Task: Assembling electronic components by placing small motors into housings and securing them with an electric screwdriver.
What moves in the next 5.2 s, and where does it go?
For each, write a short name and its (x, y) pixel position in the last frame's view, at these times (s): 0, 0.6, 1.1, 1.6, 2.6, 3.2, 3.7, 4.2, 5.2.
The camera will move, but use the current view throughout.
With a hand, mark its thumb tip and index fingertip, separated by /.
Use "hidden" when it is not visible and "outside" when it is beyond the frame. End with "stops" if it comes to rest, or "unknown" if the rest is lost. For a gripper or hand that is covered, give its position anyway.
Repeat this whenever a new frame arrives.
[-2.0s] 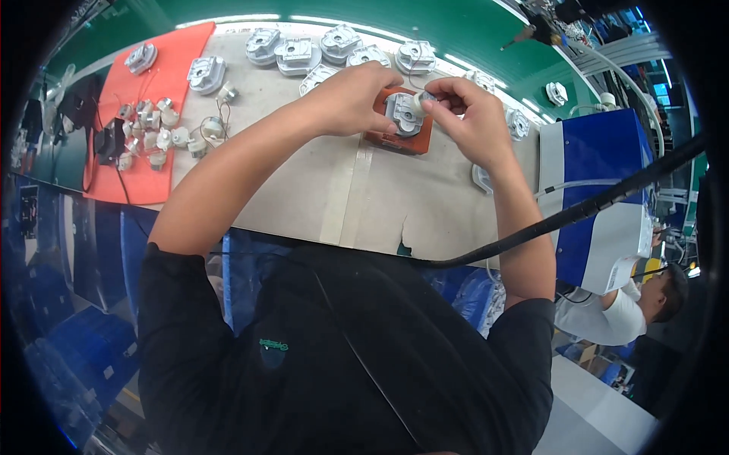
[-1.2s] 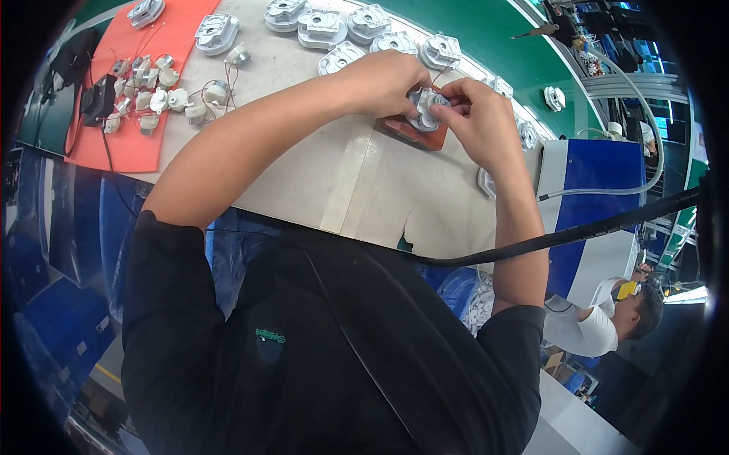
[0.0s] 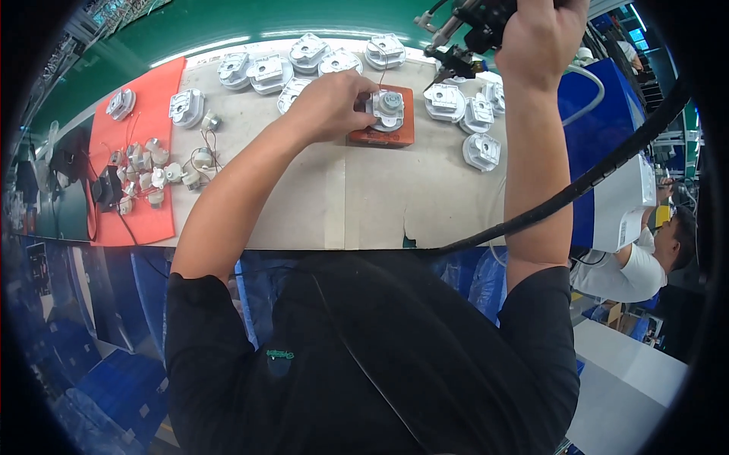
white plastic housing: (386, 111) (386, 112) (387, 110) (389, 112) (391, 109) (141, 257) (221, 249) hidden hidden
black electric screwdriver: (487, 20) (454, 41) (442, 47) (451, 17) outside hidden hidden outside outside
white plastic housing: (410, 3) (410, 3) (410, 3) (410, 3) (410, 3) (410, 3) (410, 3) (410, 3) outside
left hand: (367, 119)/(373, 92) (366, 118)/(372, 91) (371, 118)/(377, 90) (372, 117)/(377, 93) (376, 122)/(377, 95) (155, 266)/(135, 265) (216, 246)/(220, 257) (212, 270)/(219, 275) (163, 304)/(161, 308)

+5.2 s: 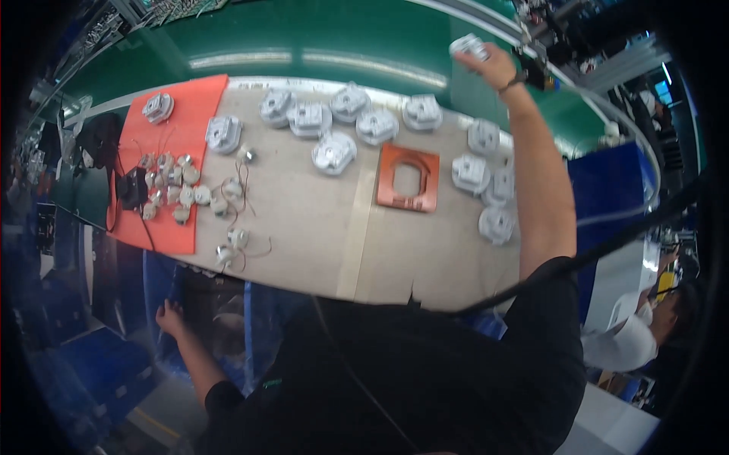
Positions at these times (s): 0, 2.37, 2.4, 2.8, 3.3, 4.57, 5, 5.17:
white plastic housing: (469, 49) (414, 175) stops
small white wired motor: (248, 156) (253, 97) (260, 105) (391, 209) (440, 154) (424, 168) stops
left hand: (165, 299)/(161, 302) (236, 94)/(257, 62) (232, 102)/(261, 64) (392, 198)/(397, 166) (372, 91)/(383, 114) (407, 180)/(415, 154) stops
right hand: (454, 54)/(465, 53) (450, 212)/(447, 175) (447, 212)/(446, 172) (406, 218)/(396, 178) (447, 150)/(444, 134) (424, 173)/(426, 157) (423, 170)/(427, 152) (430, 169)/(438, 143)

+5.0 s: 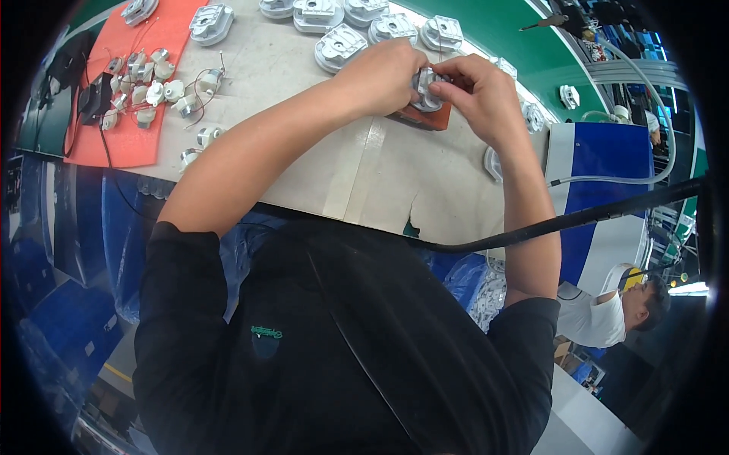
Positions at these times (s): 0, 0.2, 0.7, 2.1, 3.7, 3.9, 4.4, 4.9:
black electric screwdriver: (604, 14) (604, 14) (570, 22) (518, 52) (523, 25) (623, 32) hidden hidden
white plastic housing: (427, 91) (427, 92) (426, 90) (427, 92) (432, 89) (438, 92) (246, 148) (189, 188)
left hand: (412, 92)/(424, 70) (410, 92)/(425, 71) (430, 86)/(441, 60) (431, 86)/(436, 71) (415, 91)/(427, 63) (418, 99)/(429, 76) (261, 174)/(222, 119) (205, 193)/(200, 192)
right hand: (435, 86)/(441, 69) (446, 84)/(457, 61) unknown

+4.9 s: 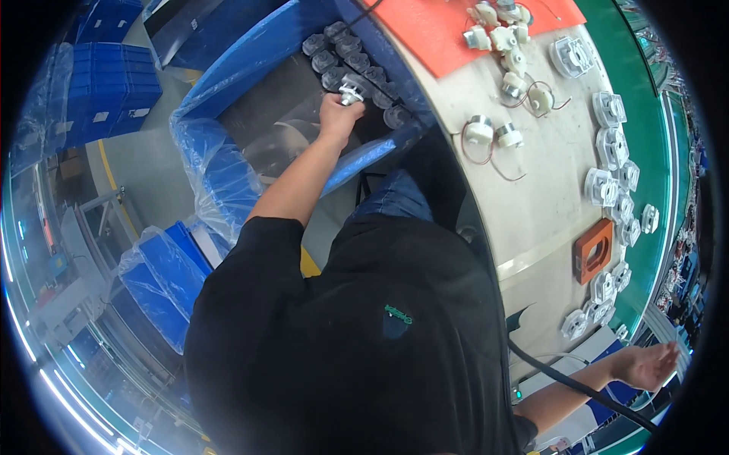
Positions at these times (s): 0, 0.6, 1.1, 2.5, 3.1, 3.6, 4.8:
white plastic housing: (351, 91) (286, 125) hidden hidden hidden hidden hidden
white plastic housing: (649, 218) (649, 218) (649, 218) (633, 297) (597, 242) (598, 245) hidden
small white wired motor: (514, 85) (514, 85) (514, 85) (514, 85) (514, 85) (514, 85) (607, 251)
left hand: (361, 109)/(354, 103) (292, 135)/(293, 126) (320, 102)/(312, 101) (248, 48)/(241, 48) (291, 3)/outside (513, 54)/(512, 30) (603, 263)/(626, 226)

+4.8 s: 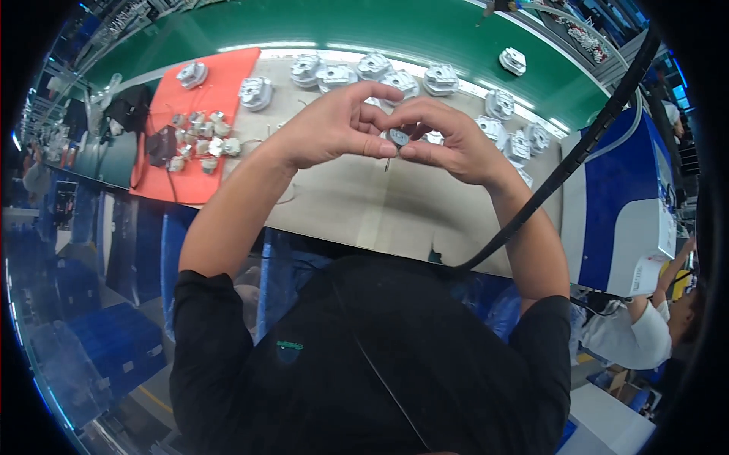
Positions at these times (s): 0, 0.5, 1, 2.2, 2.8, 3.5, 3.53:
black electric screwdriver: (499, 6) (499, 6) (499, 6) (499, 6) (534, 33) (498, 71) (497, 72)
small white wired motor: (398, 135) (463, 96) (445, 125) stops
left hand: (391, 150)/(400, 98) (422, 146)/(424, 115) (429, 141)/(432, 117) (423, 107)/(427, 89) (437, 132)/(440, 115) stops
right hand: (405, 150)/(391, 122) (464, 109)/(462, 86) (452, 134)/(445, 115) (530, 93)/(553, 75) unknown

